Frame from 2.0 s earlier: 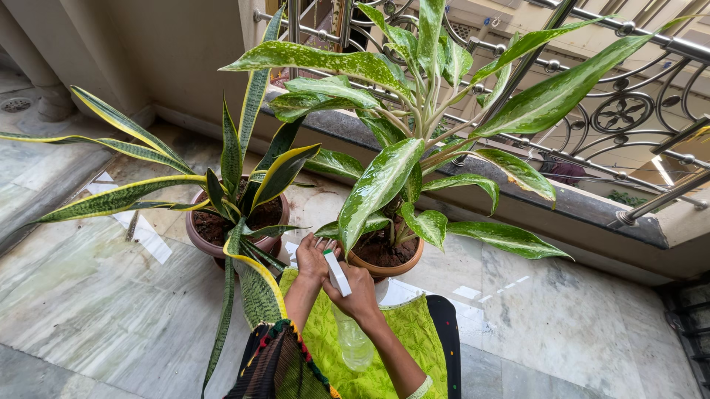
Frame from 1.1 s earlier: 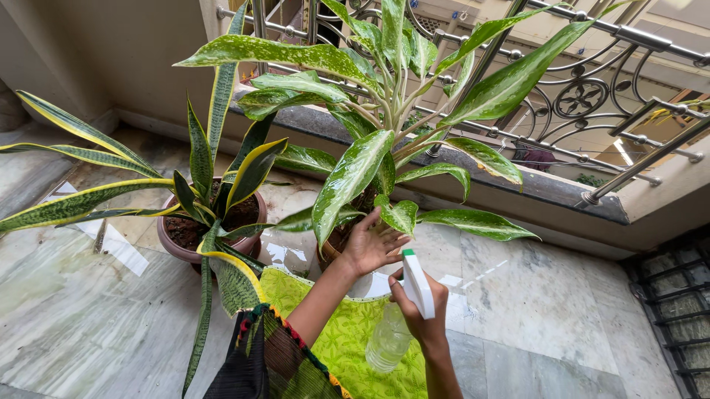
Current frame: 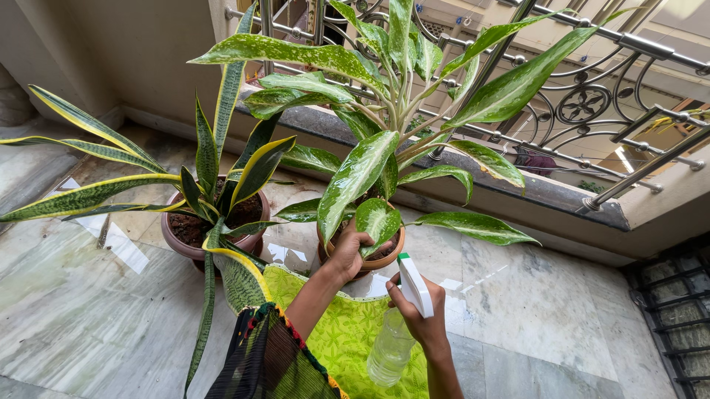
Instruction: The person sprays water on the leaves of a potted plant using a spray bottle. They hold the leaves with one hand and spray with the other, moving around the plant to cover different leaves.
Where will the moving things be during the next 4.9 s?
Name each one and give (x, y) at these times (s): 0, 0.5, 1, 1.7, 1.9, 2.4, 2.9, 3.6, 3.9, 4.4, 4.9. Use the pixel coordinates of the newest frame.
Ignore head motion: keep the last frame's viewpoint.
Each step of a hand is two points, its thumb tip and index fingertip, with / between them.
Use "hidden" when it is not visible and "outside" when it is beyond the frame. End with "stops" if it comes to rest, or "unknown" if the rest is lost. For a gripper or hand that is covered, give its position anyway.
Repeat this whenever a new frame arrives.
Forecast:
clear spray bottle with white trigger head: (398, 321) (394, 318) (389, 309) (388, 308) (387, 305) (381, 295) (381, 292) (381, 295) (381, 294) (391, 296) (407, 290)
left hand: (372, 243)/(377, 211) (369, 247)/(375, 215) (364, 247)/(369, 215) (351, 249)/(350, 225) (349, 249)/(351, 226) (344, 245)/(349, 229) (344, 240)/(348, 233) (353, 238)/(346, 219) (349, 228)/(356, 227) (373, 230)/(386, 233) (402, 221)/(417, 233)
right hand: (389, 285)/(390, 283) (386, 279)/(388, 279) (384, 270)/(387, 271) (381, 268)/(385, 270) (380, 266)/(384, 269) (379, 255)/(383, 254) (379, 252)/(383, 252) (380, 254)/(384, 257) (382, 255)/(386, 255) (395, 256)/(397, 255) (411, 253)/(412, 254)

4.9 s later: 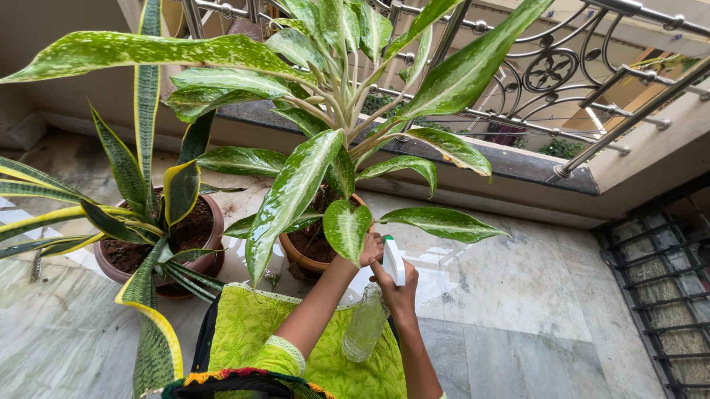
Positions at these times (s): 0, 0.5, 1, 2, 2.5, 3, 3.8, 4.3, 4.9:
clear spray bottle with white trigger head: (373, 301) (385, 304) (398, 312) (420, 321) (422, 319) (389, 320) (344, 320) (341, 320) (338, 321)
left hand: (367, 218)/(384, 228) (376, 210)/(394, 223) (408, 226)/(406, 224) (436, 233)/(432, 231) (434, 226)/(439, 225) (394, 225)/(402, 222) (308, 225)/(316, 224) (292, 218)/(301, 209) (298, 224)/(308, 220)
right hand: (374, 261)/(376, 261) (386, 262)/(388, 262) (404, 270)/(405, 270) (435, 278)/(437, 276) (442, 276)/(442, 275) (396, 277)/(399, 276) (340, 274)/(346, 277) (337, 275)/(341, 277) (333, 281)/(338, 283)

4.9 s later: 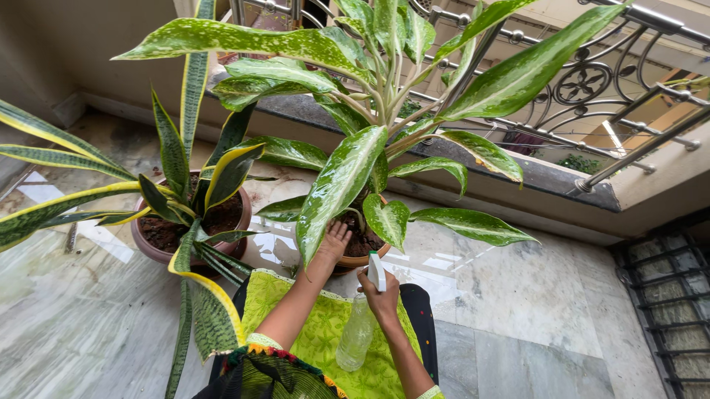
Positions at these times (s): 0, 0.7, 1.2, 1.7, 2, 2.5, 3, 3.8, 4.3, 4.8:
clear spray bottle with white trigger head: (362, 311) (364, 315) (362, 314) (359, 311) (359, 305) (352, 304) (348, 305) (336, 308) (330, 315) (328, 318)
left hand: (324, 216)/(333, 213) (331, 212)/(337, 208) (325, 213)/(335, 208) (322, 220)/(333, 215) (320, 223)/(328, 218) (319, 230)/(323, 222) (305, 237)/(314, 232) (270, 240)/(286, 235) (273, 242)/(285, 238) (274, 241)/(291, 235)
right hand: (359, 272)/(363, 275) (359, 275)/(362, 280) (358, 273)/(360, 278) (355, 270)/(357, 275) (352, 265)/(355, 269) (345, 264)/(350, 265) (338, 265)/(343, 266) (322, 272)/(326, 270) (311, 278)/(318, 273) (306, 286)/(311, 281)

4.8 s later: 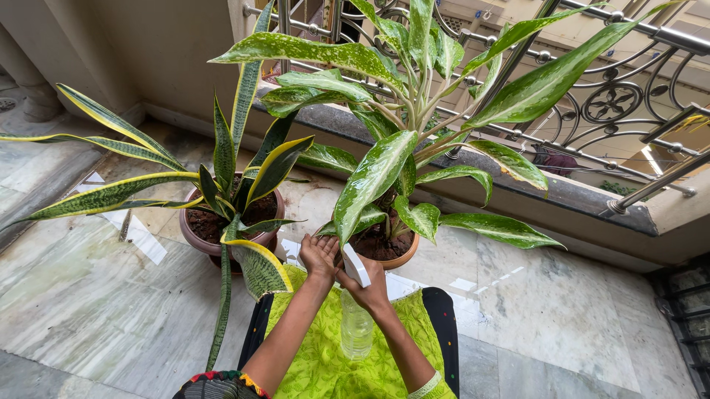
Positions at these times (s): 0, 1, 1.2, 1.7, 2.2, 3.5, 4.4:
clear spray bottle with white trigger head: (355, 304) (364, 300) (374, 304) (382, 307) (386, 288) (408, 271) (402, 285)
left hand: (306, 236)/(321, 233) (320, 212)/(329, 201) (327, 200)/(347, 192) (332, 192)/(362, 189) (341, 195)/(366, 187) (380, 181)/(375, 171) (402, 184)/(390, 178)
right hand: (337, 272)/(341, 268) (348, 270)/(353, 264) (361, 275)/(365, 269) (364, 280)/(366, 274) (374, 255)/(377, 251) (408, 232)/(409, 233) (399, 249)/(401, 249)

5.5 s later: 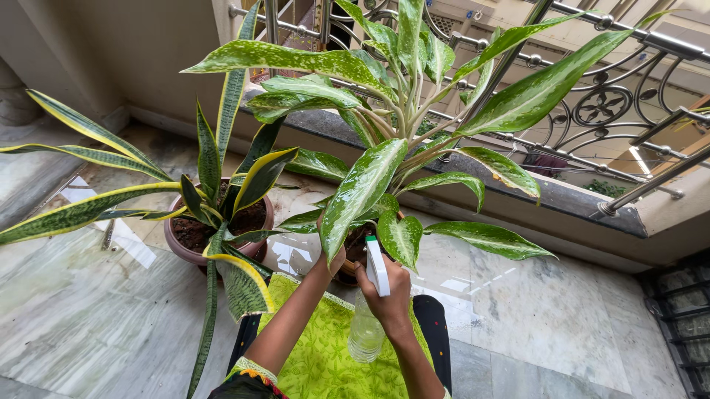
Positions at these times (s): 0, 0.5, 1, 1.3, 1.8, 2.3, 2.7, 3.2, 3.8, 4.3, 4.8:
clear spray bottle with white trigger head: (369, 303) (348, 314) (342, 316) (343, 314) (342, 318) (346, 316) (362, 315) (374, 312) (383, 308) (390, 293) (405, 258)
left hand: (344, 212)/(345, 206) (319, 213)/(329, 213) (314, 212)/(329, 205) (313, 212)/(331, 207) (310, 228)/(309, 227) (302, 223)/(310, 221) (317, 225)/(322, 225) (327, 225)/(341, 223) (334, 195)/(359, 195) (336, 156)/(352, 153) (364, 121)/(365, 120)
right hand: (357, 266)/(365, 264) (330, 272)/(340, 270) (322, 279)/(334, 276) (321, 280)/(330, 275) (316, 287)/(326, 284) (324, 287)/(330, 279) (346, 281)/(352, 277) (364, 273)/(368, 274) (373, 270)/(378, 271) (373, 256)/(376, 251) (398, 210)/(401, 210)

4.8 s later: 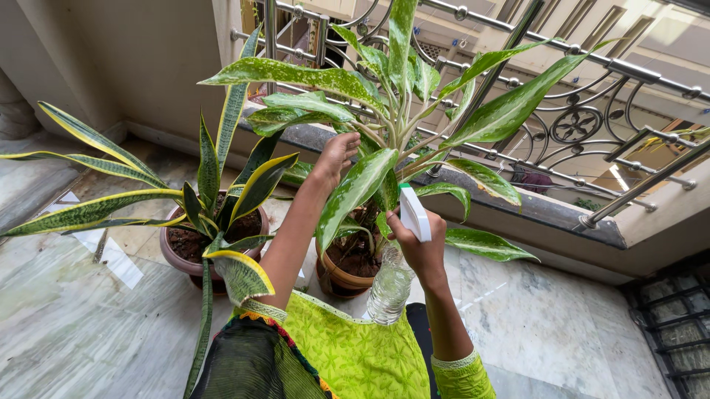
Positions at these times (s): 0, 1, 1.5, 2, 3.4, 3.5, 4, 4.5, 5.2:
clear spray bottle with white trigger head: (396, 259) (398, 244) (393, 246) (383, 248) (337, 250) (332, 251) (320, 269) (311, 279) (350, 281)
left hand: (357, 134)/(358, 134) (363, 92)/(345, 106) (351, 126)/(359, 127) (341, 141)/(342, 140) (284, 150)/(290, 142) (284, 151)/(286, 143) (314, 172)/(293, 150) (317, 178)/(305, 155) (316, 146)/(312, 133)
right hand: (389, 214)/(392, 214) (391, 203)/(394, 202) (385, 203)/(388, 204) (373, 205)/(376, 204) (312, 211)/(320, 202) (306, 212)/(317, 203) (284, 234)/(291, 230) (270, 251)/(281, 244) (323, 251)/(331, 243)

